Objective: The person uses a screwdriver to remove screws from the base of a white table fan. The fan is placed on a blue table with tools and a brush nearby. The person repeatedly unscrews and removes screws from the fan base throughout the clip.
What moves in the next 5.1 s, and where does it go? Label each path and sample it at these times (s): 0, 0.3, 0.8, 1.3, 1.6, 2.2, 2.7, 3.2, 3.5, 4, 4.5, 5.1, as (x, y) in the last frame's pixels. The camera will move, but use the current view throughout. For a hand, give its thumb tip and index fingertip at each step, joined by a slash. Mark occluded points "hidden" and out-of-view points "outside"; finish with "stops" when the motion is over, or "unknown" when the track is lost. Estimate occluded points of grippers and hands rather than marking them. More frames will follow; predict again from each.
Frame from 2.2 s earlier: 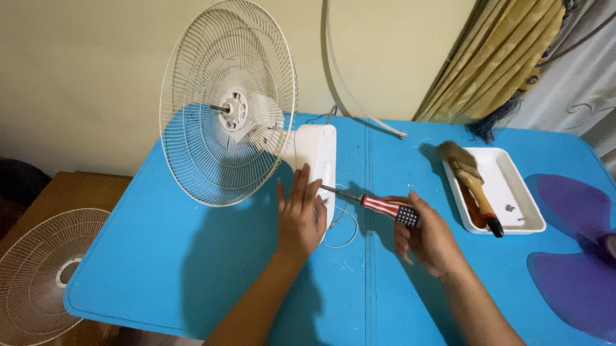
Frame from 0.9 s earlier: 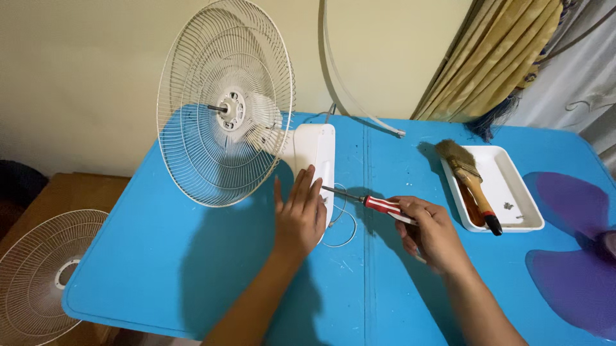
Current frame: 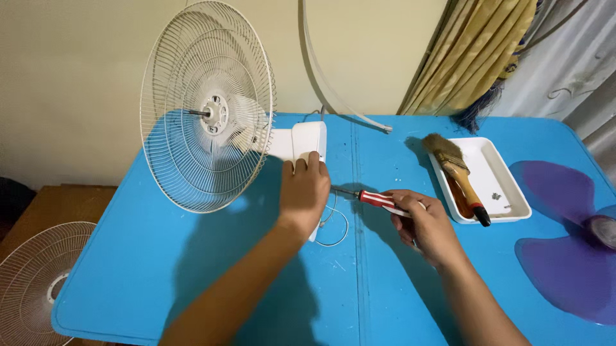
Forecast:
flag-patterned screwdriver: (371, 198) (382, 193) (489, 171) (557, 185) (562, 186) (480, 190) (377, 181) (376, 190) (372, 189) (370, 191) stops
white table fan: (231, 128) (230, 130) (245, 137) (245, 137) (245, 137) (245, 137) (221, 134) (234, 127) stops
left hand: (316, 179)/(315, 169) (335, 174)/(327, 170) (415, 189)/(411, 186) (493, 192)/(494, 187) (512, 198)/(512, 197) (404, 191)/(403, 177) (312, 189)/(286, 165) (304, 199)/(290, 172) stops
right hand: (401, 197)/(381, 198) (413, 191)/(393, 194) (541, 182)/(509, 180) (610, 205)/(578, 206) (613, 205)/(578, 201) (522, 199)/(496, 195) (406, 186)/(389, 187) (406, 194)/(390, 196) (399, 191)/(383, 196) (399, 190)/(387, 198) (382, 196)/(377, 196) (379, 213)/(376, 188)

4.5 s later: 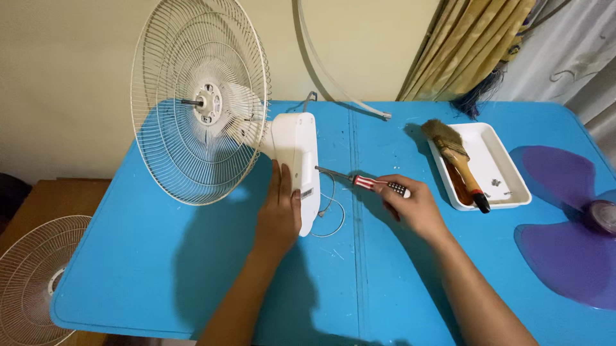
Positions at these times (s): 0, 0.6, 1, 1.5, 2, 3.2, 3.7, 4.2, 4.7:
right hand: (378, 186)/(373, 185) (375, 203)/(372, 178) (403, 170)/(381, 174) (398, 169)/(382, 196) (393, 181)/(388, 186) (399, 174)/(391, 200) (397, 176)/(387, 192) (394, 181)/(389, 199) (393, 183)/(382, 184)

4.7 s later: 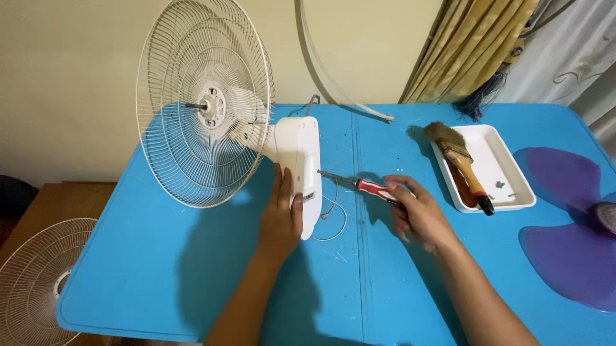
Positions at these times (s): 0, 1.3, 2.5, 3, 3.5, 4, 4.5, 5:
right hand: (393, 184)/(383, 185) (398, 183)/(385, 178) (396, 184)/(385, 181) (391, 189)/(391, 180) (390, 193)/(394, 179) (394, 187)/(388, 184) (396, 186)/(391, 183) (400, 183)/(390, 179)

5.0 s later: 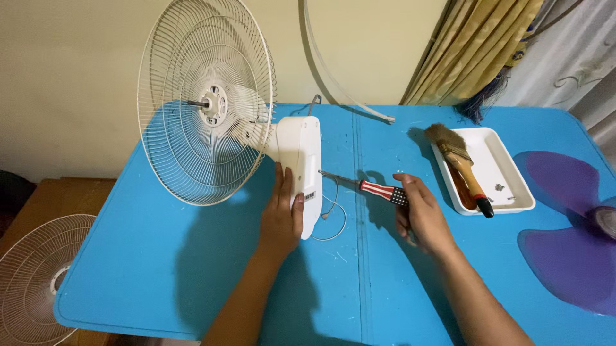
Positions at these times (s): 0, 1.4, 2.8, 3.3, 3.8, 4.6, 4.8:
flag-patterned screwdriver: (369, 187) (376, 190) (465, 157) (571, 181) (542, 183) (383, 201) (376, 213)
white table fan: (231, 121) (234, 118) (244, 130) (244, 130) (244, 130) (240, 124) (235, 119)
small metal screw: (320, 171) hidden hidden (529, 185) hidden hidden hidden
left hand: (298, 195)/(287, 169) (327, 179)/(324, 174) (407, 184)/(408, 183) (524, 189)/(527, 188) (484, 179)/(485, 177) (325, 202)/(307, 193) (320, 200)/(291, 174)
right hand: (404, 181)/(394, 177) (389, 196)/(379, 195) (483, 165)/(467, 173) (595, 199)/(571, 198) (565, 200)/(543, 196) (401, 202)/(395, 199) (395, 214)/(391, 211)

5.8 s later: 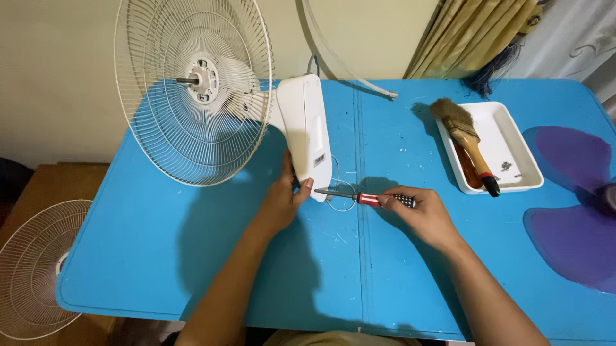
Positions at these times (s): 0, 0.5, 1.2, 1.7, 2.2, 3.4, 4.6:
right hand: (386, 201)/(381, 197) (385, 202)/(380, 201) (378, 211)/(377, 201) (379, 207)/(378, 198) (399, 184)/(382, 186) (393, 188)/(390, 204) (391, 196)/(398, 210)

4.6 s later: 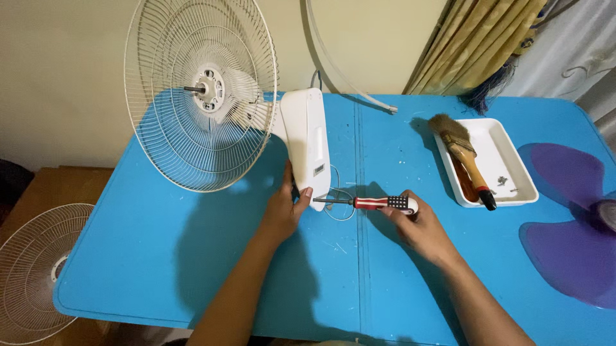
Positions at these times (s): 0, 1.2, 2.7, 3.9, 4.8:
right hand: (392, 205)/(398, 219) (396, 197)/(391, 228) (402, 188)/(402, 227) (391, 200)/(392, 215) (393, 200)/(385, 191)

